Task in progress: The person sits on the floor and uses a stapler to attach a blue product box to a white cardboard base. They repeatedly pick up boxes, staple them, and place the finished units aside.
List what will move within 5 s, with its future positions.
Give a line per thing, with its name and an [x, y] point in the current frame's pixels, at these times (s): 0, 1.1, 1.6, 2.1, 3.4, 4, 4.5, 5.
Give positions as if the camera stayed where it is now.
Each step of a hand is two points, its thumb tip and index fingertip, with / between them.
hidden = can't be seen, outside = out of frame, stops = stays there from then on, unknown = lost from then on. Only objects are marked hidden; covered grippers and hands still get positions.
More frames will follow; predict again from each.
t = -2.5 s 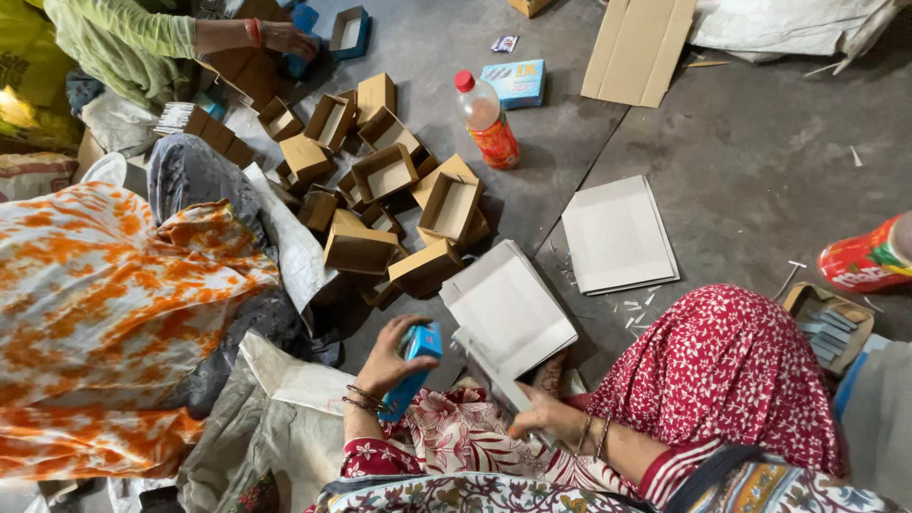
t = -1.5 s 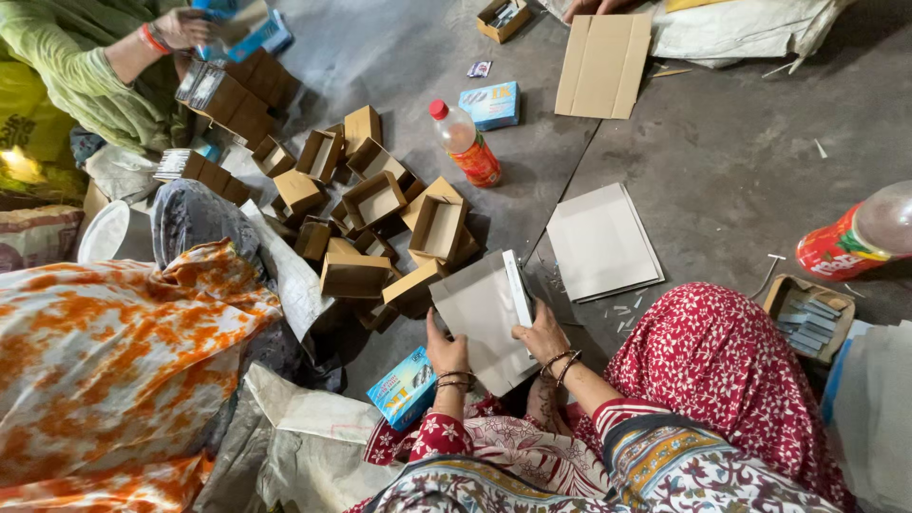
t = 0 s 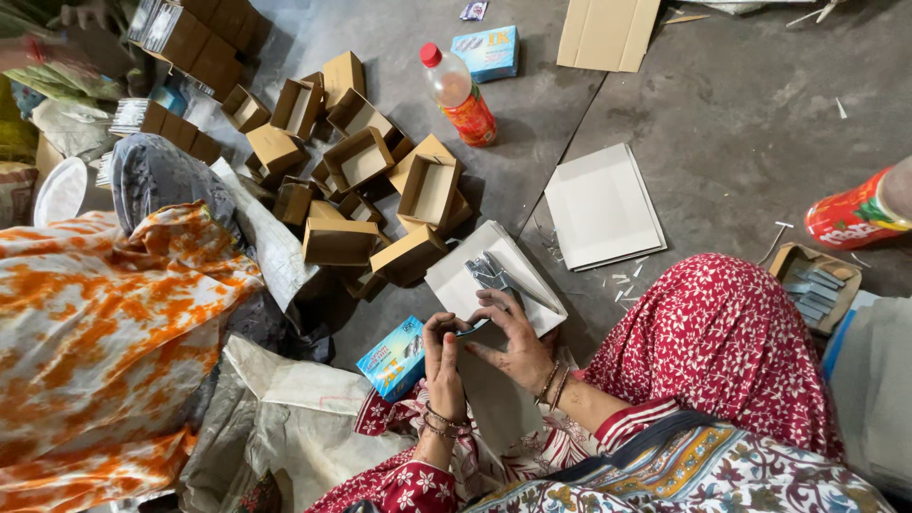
metal plier stapler: [494, 279] [507, 300] [508, 362] [503, 363] [487, 385] [489, 331] [491, 289] [491, 289]
blue printed card box: [492, 385] [432, 376] [429, 366] [435, 371] [429, 377] [448, 300] [488, 361] [477, 365]
left hand: [448, 334]/[452, 316] [388, 343]/[424, 313] [412, 355]/[431, 317] [432, 367]/[440, 326] [438, 365]/[446, 318] [423, 355]/[367, 285] [475, 352]/[464, 298] [451, 331]/[446, 312]
right hand: [471, 347]/[475, 320] [507, 323]/[513, 310] [527, 392]/[501, 376] [517, 401]/[494, 379] [499, 429]/[487, 402] [516, 276]/[516, 277] [508, 320]/[501, 318] [493, 330]/[480, 301]

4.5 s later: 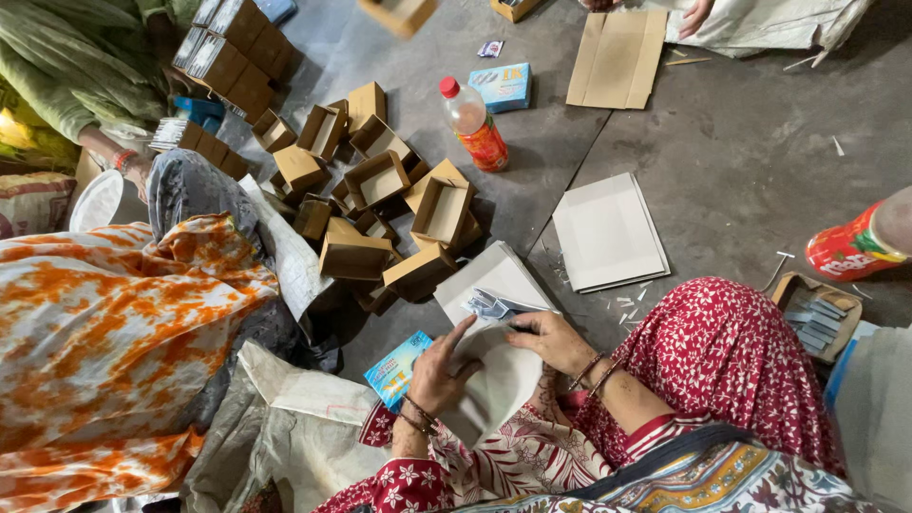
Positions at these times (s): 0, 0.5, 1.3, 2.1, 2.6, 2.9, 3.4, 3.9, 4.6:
metal plier stapler: [494, 306] [494, 306] [494, 306] [511, 325] [519, 356] [502, 372] [499, 376] [491, 402] [484, 378]
blue printed card box: [492, 378] [481, 381] [499, 390] [429, 371] [421, 368] [423, 374] [429, 378] [424, 384] [411, 373]
left hand: [478, 369]/[470, 316] [456, 349]/[452, 329] [475, 357]/[480, 333] [372, 331]/[413, 314] [384, 341]/[418, 319] [397, 356]/[424, 327] [426, 373]/[441, 341] [431, 386]/[450, 333] [438, 372]/[426, 327]
right hand: [512, 340]/[506, 338] [497, 348]/[485, 319] [491, 348]/[495, 333] [536, 357]/[534, 306] [543, 384]/[510, 401] [526, 407]/[494, 387] [514, 421]/[495, 399] [528, 450]/[495, 423] [504, 433]/[485, 378]

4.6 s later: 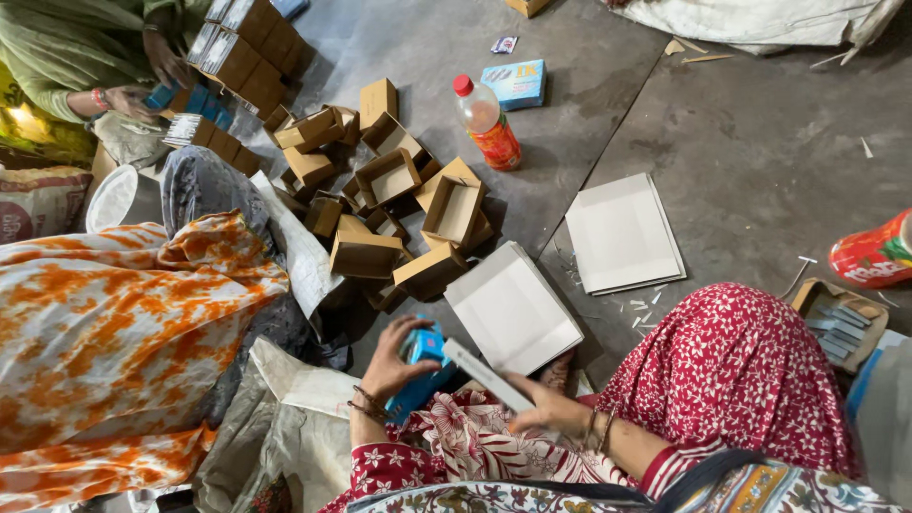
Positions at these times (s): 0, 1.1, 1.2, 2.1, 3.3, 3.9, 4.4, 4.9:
metal plier stapler: [492, 379] [531, 290] [531, 284] [518, 294] [524, 305] [515, 378] [512, 385] [503, 404]
blue printed card box: [418, 373] [373, 340] stops
blue printed card box: [513, 309] [500, 315] [503, 313] [506, 405] [453, 387] [437, 367] [444, 387] [442, 386]
left hand: [445, 372]/[433, 326] [501, 306]/[463, 298] [489, 311]/[467, 295] [442, 363]/[444, 349] [400, 344]/[436, 318] [418, 360]/[441, 326] [447, 375]/[457, 343] [445, 379]/[464, 340]
right hand: [511, 434]/[492, 378] [526, 322]/[539, 292] [527, 318]/[542, 287] [533, 319]/[527, 310] [535, 349]/[547, 287] [535, 406]/[506, 395] [522, 421]/[510, 400] [534, 450]/[504, 428]

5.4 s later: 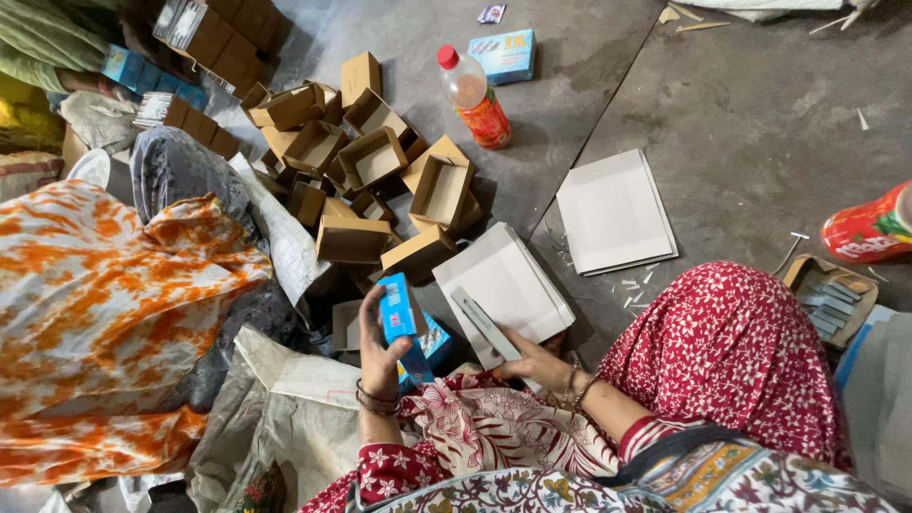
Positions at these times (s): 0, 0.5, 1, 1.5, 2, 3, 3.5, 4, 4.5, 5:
metal plier stapler: [489, 332] [494, 311] [501, 285] [501, 285] [501, 285] [495, 356] [495, 357] [492, 361] [490, 372] [480, 386]
blue printed card box: [403, 328] [466, 307] [492, 363] [481, 378] [489, 379] [420, 363] [426, 367] stops
left hand: [409, 343]/[384, 289] [430, 365]/[394, 286] [475, 351]/[471, 314] [471, 346]/[467, 307] [445, 331]/[480, 325] [404, 354]/[421, 318] [425, 360]/[433, 324] [430, 363]/[438, 324] [429, 363]/[439, 322] [431, 365]/[445, 326]
right hand: [497, 376]/[490, 324] [514, 301]/[512, 288] [517, 311]/[505, 309] [486, 351]/[486, 316] [497, 310]/[495, 298] [512, 377]/[491, 383] [510, 382]/[490, 381] [508, 398]/[488, 384] [507, 413]/[486, 388] [490, 429]/[486, 412]

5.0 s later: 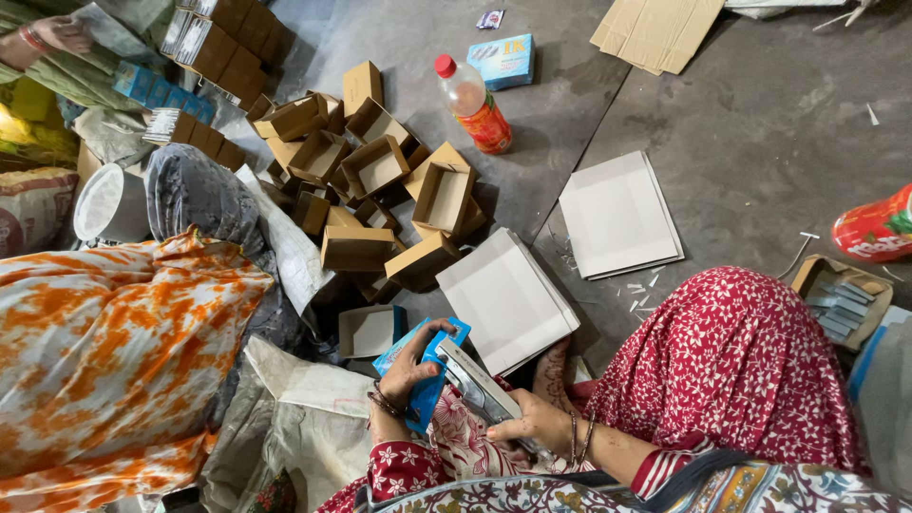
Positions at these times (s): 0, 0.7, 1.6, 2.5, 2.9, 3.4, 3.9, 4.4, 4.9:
metal plier stapler: [484, 392] [508, 291] hidden [509, 279] [509, 279] [509, 279] [517, 293] [512, 324] [494, 366]
blue printed card box: [432, 373] [401, 332] stops
blue printed card box: [506, 298] [504, 295] [492, 354] [507, 373] [508, 379] [524, 388] [476, 385] [412, 368] [419, 374]
left hand: [434, 372]/[448, 332] [510, 321]/[475, 289] [452, 341]/[432, 315] [432, 331]/[434, 318] [458, 328]/[465, 318] [471, 346]/[471, 319] [415, 328]/[453, 312] [406, 356]/[418, 316] [422, 372]/[427, 324]
right hand: [496, 435]/[491, 417] [510, 326]/[534, 290] [527, 288]/[523, 267] [528, 304]/[515, 297] [499, 333]/[501, 301] [495, 336]/[503, 324] [508, 319]/[524, 287] [522, 344]/[500, 355] [513, 395]/[486, 387]

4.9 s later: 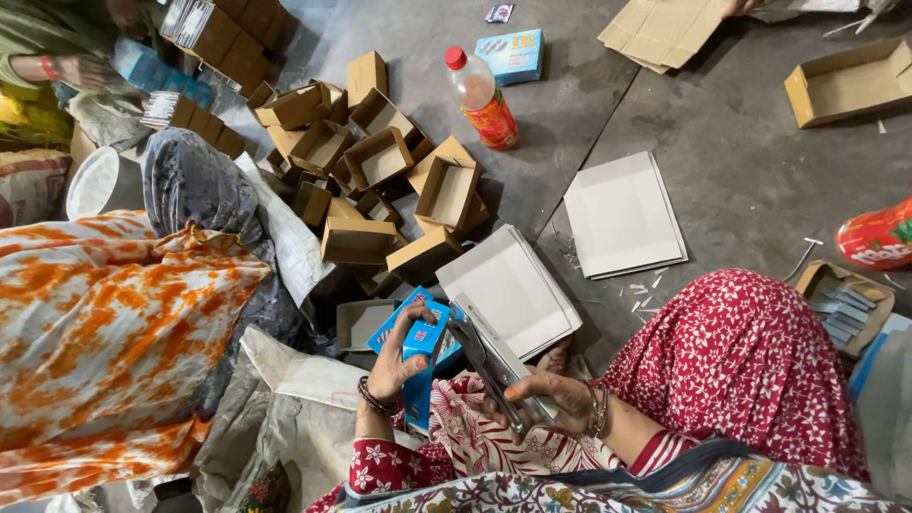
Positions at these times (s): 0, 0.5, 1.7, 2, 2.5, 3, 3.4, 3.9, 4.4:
metal plier stapler: [496, 362] [497, 366] [498, 319] [529, 322] [507, 285] [507, 285] [507, 285] [508, 289] [513, 337]
blue printed card box: [425, 365] [436, 371] [403, 318] [451, 298] [485, 358] [486, 371] [490, 390] [456, 359] [424, 356]
left hand: [423, 366]/[429, 319] [447, 374]/[446, 330] [399, 341]/[373, 282] [421, 354]/[365, 274] [471, 350]/[468, 299] [471, 335]/[457, 304] [451, 339]/[477, 305] [403, 319]/[444, 306] [395, 344]/[420, 308]
right hand: [513, 392]/[486, 383] [506, 406]/[494, 391] [497, 363]/[510, 309] [519, 291]/[515, 283] [517, 325]/[511, 322] [509, 333]/[498, 312] [496, 334]/[505, 325] [516, 327]/[525, 275] [530, 370]/[510, 373]

